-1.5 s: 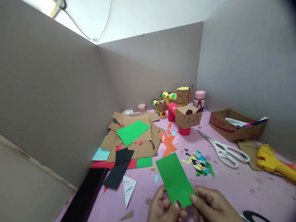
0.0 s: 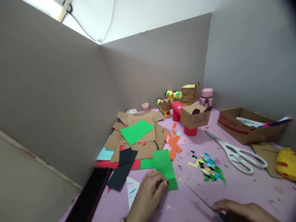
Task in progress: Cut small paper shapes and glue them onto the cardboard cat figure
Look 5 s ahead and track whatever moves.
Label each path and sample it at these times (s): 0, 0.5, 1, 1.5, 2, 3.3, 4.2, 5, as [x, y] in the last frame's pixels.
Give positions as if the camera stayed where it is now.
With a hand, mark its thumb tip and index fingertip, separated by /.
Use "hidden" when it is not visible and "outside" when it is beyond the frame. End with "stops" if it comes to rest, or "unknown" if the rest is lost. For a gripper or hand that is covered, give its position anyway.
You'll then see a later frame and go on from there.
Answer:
green paper rectangle: [165, 170] [166, 170] outside outside outside outside outside outside
left hand: [166, 181]/[168, 188] [170, 183]/[173, 189] outside outside outside outside outside outside

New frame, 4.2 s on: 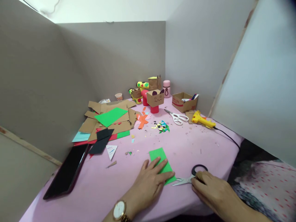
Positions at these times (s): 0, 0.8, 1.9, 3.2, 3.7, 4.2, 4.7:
green paper rectangle: [162, 166] [166, 169] [166, 169] [166, 170] stops
black-handled scissors: [192, 179] [193, 180] [194, 182] [191, 185] [190, 188] [188, 192] [185, 192]
left hand: [161, 180]/[176, 176] [170, 182]/[178, 180] [170, 183]/[179, 180] stops
right hand: [197, 184]/[193, 185] [206, 186]/[188, 180] [204, 191]/[189, 183] [201, 197]/[186, 188] [199, 198]/[183, 191] [195, 200]/[180, 193] [192, 201]/[177, 194]

